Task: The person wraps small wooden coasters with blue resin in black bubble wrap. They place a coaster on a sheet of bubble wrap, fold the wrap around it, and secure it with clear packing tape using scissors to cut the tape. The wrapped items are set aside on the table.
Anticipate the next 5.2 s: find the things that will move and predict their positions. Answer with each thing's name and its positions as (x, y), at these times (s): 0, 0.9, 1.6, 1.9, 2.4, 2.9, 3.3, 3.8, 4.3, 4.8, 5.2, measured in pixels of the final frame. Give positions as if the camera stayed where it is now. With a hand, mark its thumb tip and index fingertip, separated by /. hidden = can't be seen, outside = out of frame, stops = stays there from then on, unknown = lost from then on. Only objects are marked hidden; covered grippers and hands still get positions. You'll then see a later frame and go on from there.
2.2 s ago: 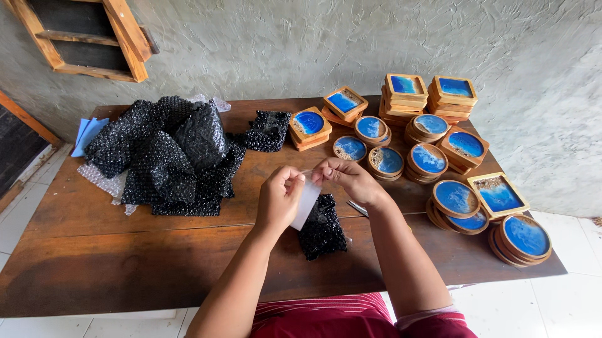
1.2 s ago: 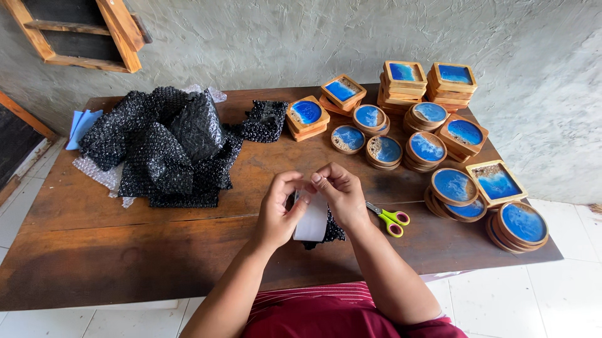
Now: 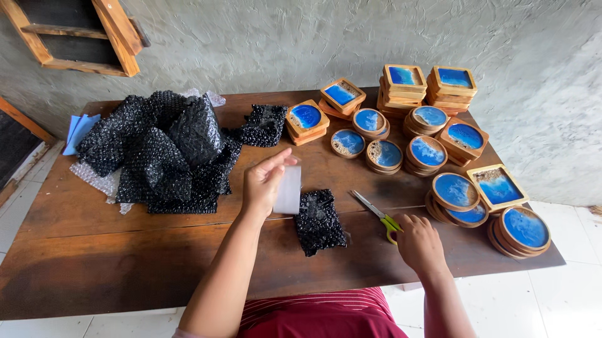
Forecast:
roll of clear packing tape: (287, 190) (299, 189) (300, 191) (299, 191) (300, 191) (299, 192) (301, 193) (303, 194) (304, 196) (302, 197) (299, 193)
green-handled scissors: (384, 218) (347, 185) (343, 174) (342, 175) (341, 174) (345, 175) (348, 176) (358, 180) (346, 181) (346, 181) (359, 179)
left hand: (283, 168)/(290, 150) (299, 172)/(306, 153) (297, 179)/(306, 157) (298, 180)/(306, 157) (299, 181)/(306, 157) (297, 181)/(305, 157) (298, 182)/(308, 158) (299, 186)/(311, 162) (300, 186)/(311, 163) (300, 187)/(311, 160) (297, 181)/(305, 147)
right hand: (394, 232)/(396, 221) (365, 202)/(357, 183) (362, 188)/(352, 173) (361, 188)/(351, 173) (360, 186)/(350, 173) (360, 187)/(352, 173) (362, 191)/(353, 176) (371, 197)/(363, 184) (359, 198)/(350, 183) (360, 195)/(349, 182) (369, 195)/(363, 182)

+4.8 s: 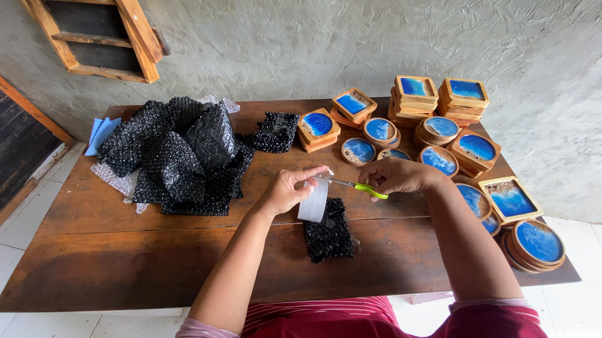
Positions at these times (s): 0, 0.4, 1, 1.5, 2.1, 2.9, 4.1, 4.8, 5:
roll of clear packing tape: (313, 200) (310, 196) (309, 178) (332, 167) (312, 173) (308, 164) stops
green-handled scissors: (357, 186) (370, 185) (371, 200) stops
strip of clear tape: hidden (319, 154) (307, 126) (329, 131) (291, 141) (279, 130) (278, 133) (282, 136) (283, 136)
left hand: (311, 191)/(323, 164) (308, 184)/(317, 152) (304, 163)/(302, 122) (325, 160)/(327, 129) (304, 173)/(287, 139) (304, 154)/(274, 129) (304, 154)/(273, 133) (295, 156)/(281, 135) (293, 155)/(281, 135)
right hand: (370, 200)/(360, 187) (379, 201)/(373, 188) (379, 214)/(384, 206) (376, 216)/(385, 209) (369, 209)/(373, 201) (304, 195)/(311, 194) (316, 165)/(319, 167) (312, 174)/(316, 156) (315, 174)/(319, 169)

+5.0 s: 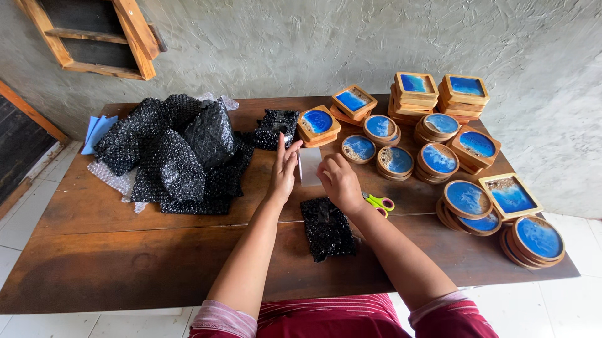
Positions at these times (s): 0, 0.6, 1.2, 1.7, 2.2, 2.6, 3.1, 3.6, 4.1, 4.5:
strip of clear tape: (283, 135) (305, 160) (323, 196) (333, 210) (324, 213) (326, 214) (333, 213) (326, 220) (324, 203) (332, 205)
left hand: (294, 154)/(281, 134) (298, 179)/(307, 157) (310, 207)/(326, 196) (334, 222)/(339, 207) (317, 214)/(320, 214) (323, 218)/(323, 212) (319, 223)/(317, 204) (326, 250)/(329, 242) (318, 233)/(320, 218) (315, 235)/(322, 229)
right hand: (317, 174)/(320, 169) (328, 172)/(331, 162) (329, 193)/(336, 188) (338, 215)/(340, 208) (353, 202)/(334, 208) (331, 214)/(331, 211) (353, 207)/(349, 211) (344, 256)/(335, 220) (336, 229)/(331, 204) (330, 228)/(333, 212)

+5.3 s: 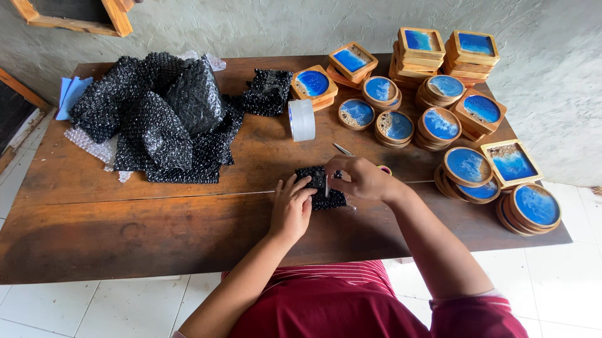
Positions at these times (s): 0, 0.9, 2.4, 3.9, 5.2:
coaster bundled in black bubble wrap: (319, 188) (317, 188) (318, 188) (259, 63) (256, 90)
left hand: (308, 199)/(316, 194) (309, 199)/(314, 194) (307, 198)/(311, 190) (294, 183)/(308, 182) (276, 158)/(278, 156)
right hand: (328, 183)/(328, 177) (314, 190)/(321, 184) (325, 180)/(329, 165) (277, 65)/(289, 60) (326, 168)/(328, 166)

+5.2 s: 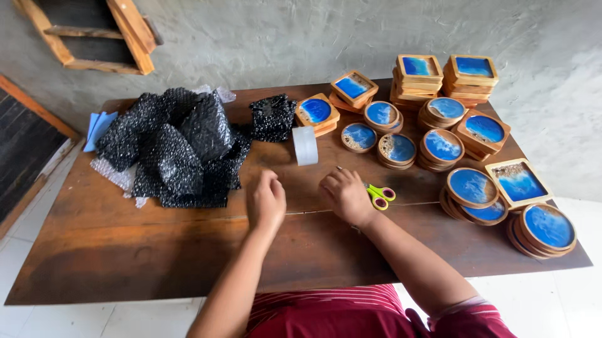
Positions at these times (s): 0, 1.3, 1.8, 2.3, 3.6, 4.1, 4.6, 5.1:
black bubble wrap sheet: (174, 160) (177, 171) (279, 179) (314, 214) (329, 212) (324, 213) (324, 213) (324, 207)
round wooden coaster with blue resin: (396, 148) (396, 148) (396, 148) (396, 148) (400, 151) (328, 206) stops
left hand: (274, 179)/(276, 178) (175, 202)/(176, 206) (256, 200)/(259, 200) (277, 205)/(272, 199) (323, 249)/(319, 220) (313, 257)/(310, 244) (306, 251)/(305, 246) (303, 237)/(304, 237)
right hand: (323, 189)/(325, 187) (210, 163)/(224, 187) (296, 179)/(295, 161) (346, 219)/(353, 207) (376, 167)/(392, 135) (318, 233)/(319, 186) (314, 243)/(317, 194) (346, 252)/(352, 236)

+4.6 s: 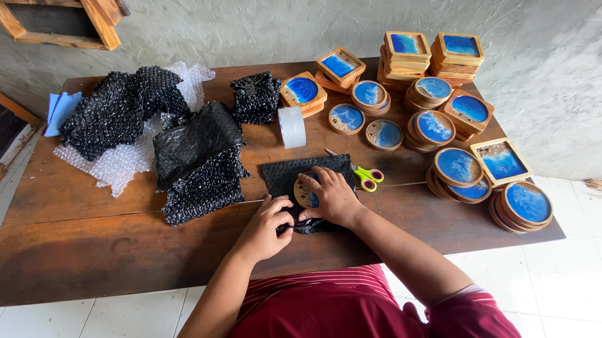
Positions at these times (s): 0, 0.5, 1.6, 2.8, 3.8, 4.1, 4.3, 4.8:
left hand: (291, 232)/(290, 227) (288, 218)/(289, 218) (314, 215)/(311, 195) (313, 211)/(306, 192) (300, 199)/(297, 201) (296, 200)/(290, 199) (293, 198)/(290, 197) (306, 205)/(307, 199)
right hand: (300, 223)/(301, 174) (332, 231)/(338, 215) (336, 219)/(340, 208) (348, 196)/(357, 191) (339, 196)/(338, 190) (337, 194)/(336, 186) (318, 200)/(315, 197) (320, 204)/(313, 201)

